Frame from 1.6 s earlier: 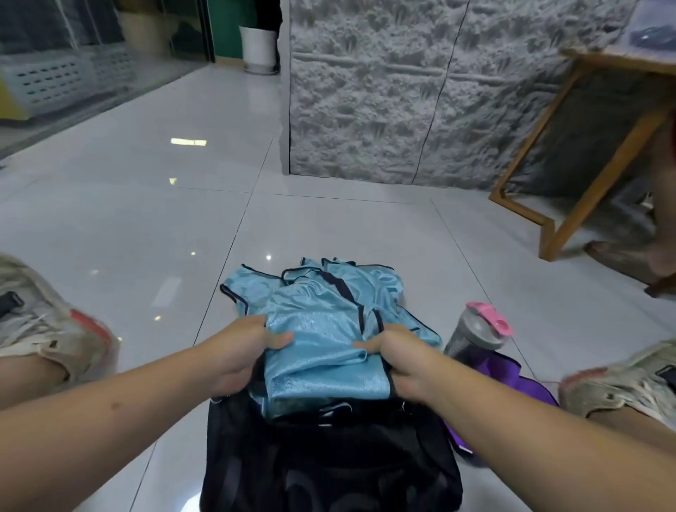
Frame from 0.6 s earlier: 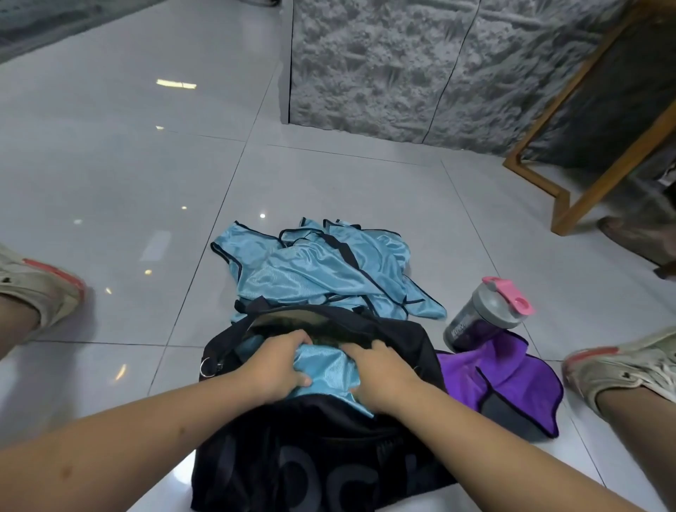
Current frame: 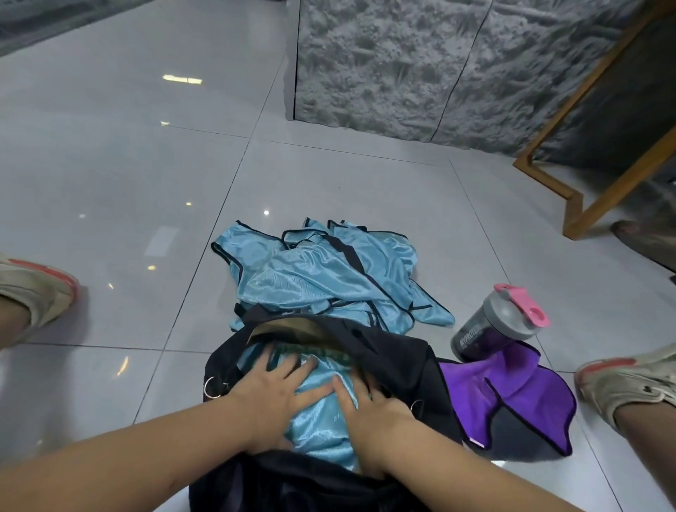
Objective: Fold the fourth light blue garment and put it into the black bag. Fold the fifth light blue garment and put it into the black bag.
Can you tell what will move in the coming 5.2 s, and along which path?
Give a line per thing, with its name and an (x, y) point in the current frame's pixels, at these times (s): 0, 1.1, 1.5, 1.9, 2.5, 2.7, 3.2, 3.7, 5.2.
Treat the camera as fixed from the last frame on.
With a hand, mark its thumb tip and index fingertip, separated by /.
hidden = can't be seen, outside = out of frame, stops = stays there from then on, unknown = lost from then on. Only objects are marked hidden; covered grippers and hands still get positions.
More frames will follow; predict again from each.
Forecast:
light blue sports bib with black trim: (320, 412) (321, 418) (316, 386) stops
light blue sports bib with black trim: (317, 274) (317, 274) (317, 274) (347, 279) (354, 263) (353, 253) (371, 251) (343, 237) (360, 218)
left hand: (304, 446)/(338, 379) (306, 431)/(320, 369) (342, 332)/(353, 334) (341, 292)/(344, 265) (333, 249)/(331, 247) (329, 227)/(329, 225) (377, 241)/(365, 246) (335, 175)/(340, 181) (320, 275)/(323, 270)
right hand: (361, 464)/(338, 373) (344, 463)/(321, 430) (350, 333)/(356, 350) (386, 307)/(387, 291) (396, 263)/(394, 265) (387, 257)/(395, 264) (376, 230)/(382, 234) (394, 228)/(391, 235) (426, 109)/(417, 109)

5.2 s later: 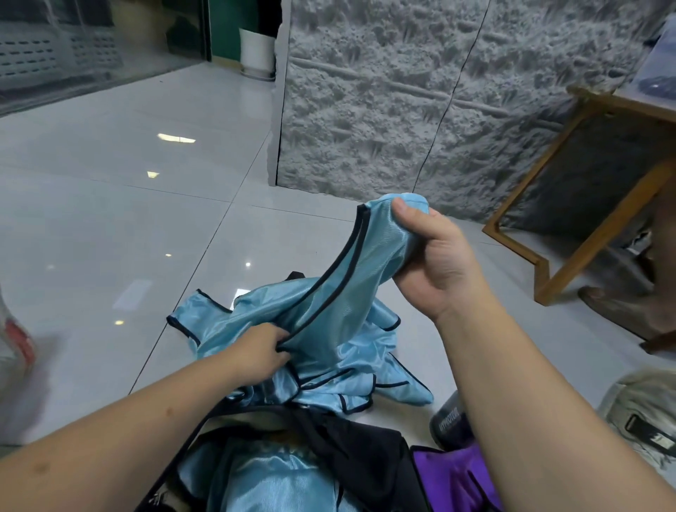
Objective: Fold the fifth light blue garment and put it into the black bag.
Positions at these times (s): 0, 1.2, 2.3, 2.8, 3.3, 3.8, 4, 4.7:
light blue sports bib with black trim: (327, 301) (362, 269) (369, 254) (383, 236) (402, 282) (450, 375) (474, 299) (425, 72)
left hand: (288, 354)/(292, 348) (266, 177)/(282, 187) (367, 101)/(332, 99) (404, 51)/(403, 86) outside unknown
right hand: (384, 209)/(377, 208) (456, 71)/(431, 79) (378, 144)/(382, 129) (405, 73)/(405, 68) (545, 59)/(537, 66) unknown

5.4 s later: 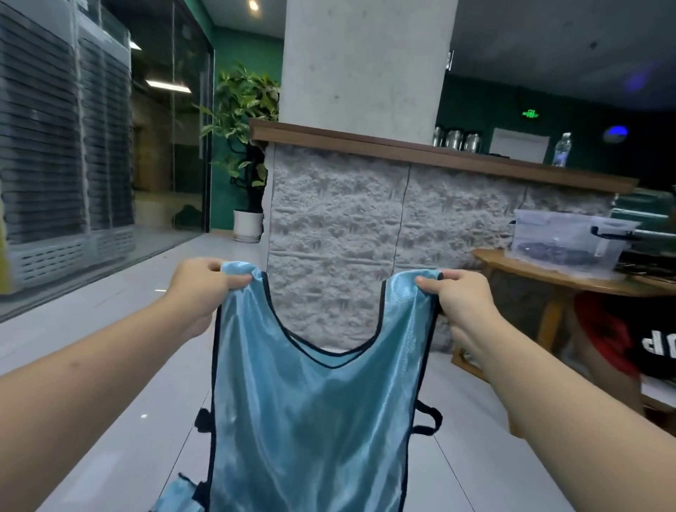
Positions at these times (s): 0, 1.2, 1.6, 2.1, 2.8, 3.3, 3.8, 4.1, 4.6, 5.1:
light blue sports bib with black trim: (315, 428) (316, 428) (323, 410) (332, 420) (331, 425) (335, 421) (339, 426) (334, 423) (302, 400) (331, 438)
left hand: (257, 283)/(243, 277) (321, 237)/(342, 289) (308, 289)/(309, 284) (325, 394)/(337, 376) (341, 348)/(357, 296) (338, 354)/(348, 329) (326, 406)/(295, 386) (304, 375)/(271, 360) (332, 315)/(301, 305) (303, 384)/(306, 371)
right hand: (412, 286)/(419, 285) (321, 267)/(313, 292) (365, 307)/(339, 289) (374, 290)/(349, 270) (381, 287)/(364, 265) (387, 294)/(367, 272) (393, 295)/(371, 275) (409, 300)/(383, 282) (438, 254)/(445, 272) (424, 267)/(410, 276)

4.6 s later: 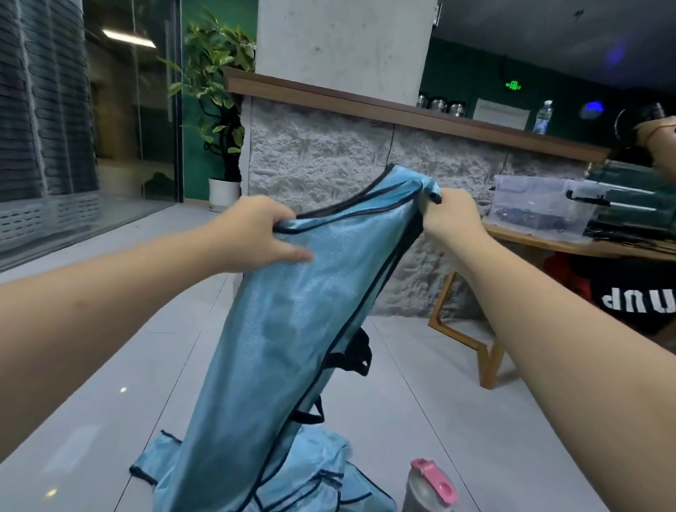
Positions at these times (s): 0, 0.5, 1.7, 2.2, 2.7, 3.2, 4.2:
light blue sports bib with black trim: (285, 343) (315, 378) (300, 374) (291, 370) (323, 381) (299, 378) (304, 397)
left hand: (316, 257)/(284, 248) (286, 325)/(289, 312) (295, 272)/(314, 289) (286, 241)/(301, 270) (292, 296)/(300, 300) (288, 280)/(281, 286) (281, 331)/(276, 331)
right hand: (423, 201)/(430, 217) (408, 214)/(395, 224) (351, 272)/(341, 290) (303, 326)/(300, 321) (341, 295)/(332, 299) (353, 284)/(341, 286) (360, 342)/(357, 344)

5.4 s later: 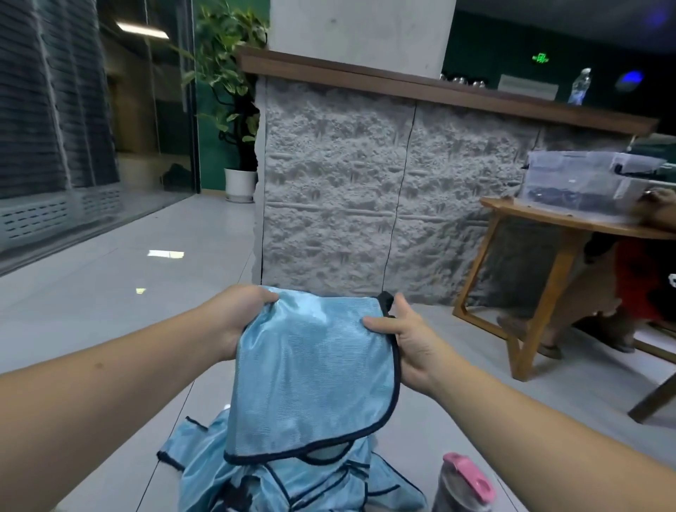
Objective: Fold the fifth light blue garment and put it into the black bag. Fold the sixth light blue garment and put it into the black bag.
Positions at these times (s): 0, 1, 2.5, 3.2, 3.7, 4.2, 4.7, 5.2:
light blue sports bib with black trim: (314, 372) (322, 349) (319, 394) outside outside outside outside outside
left hand: (275, 305)/(284, 313) (304, 290)/(299, 270) (299, 367)/(304, 362) outside outside outside outside outside
right hand: (358, 328)/(382, 294) (361, 322)/(352, 296) (348, 396)/(331, 381) outside/(330, 490) outside outside outside outside

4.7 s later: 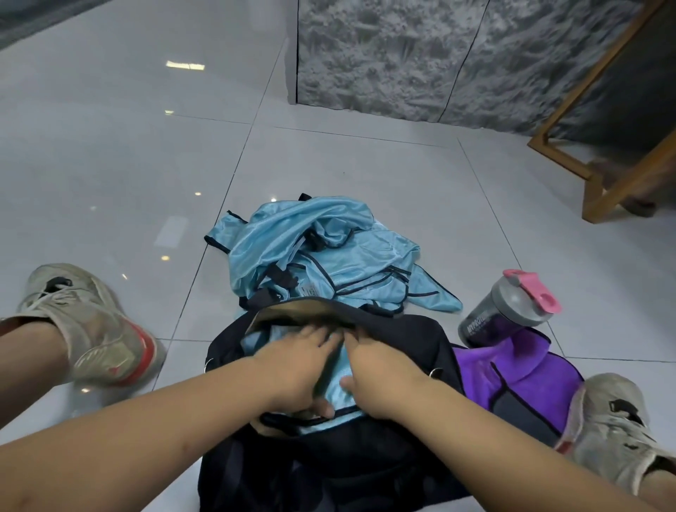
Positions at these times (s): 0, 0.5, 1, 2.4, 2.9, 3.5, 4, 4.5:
light blue sports bib with black trim: (333, 385) (330, 396) (317, 383) stops
light blue sports bib with black trim: (319, 253) (319, 253) (319, 253) (349, 265) (353, 264) (317, 261) (317, 264) (328, 260)
left hand: (331, 409)/(339, 321) (323, 422)/(336, 345) (349, 309)/(345, 303) (331, 264)/(309, 247) (361, 244)/(363, 236) (286, 279)/(287, 267) (286, 271)/(273, 281) (318, 226)/(314, 217)
right hand: (340, 381)/(349, 337) (335, 413)/(344, 358) (353, 303)/(349, 316) (386, 303)/(393, 290) (380, 269)/(377, 272) (320, 279)/(327, 256) (364, 310)/(373, 302) (342, 248)/(354, 222)

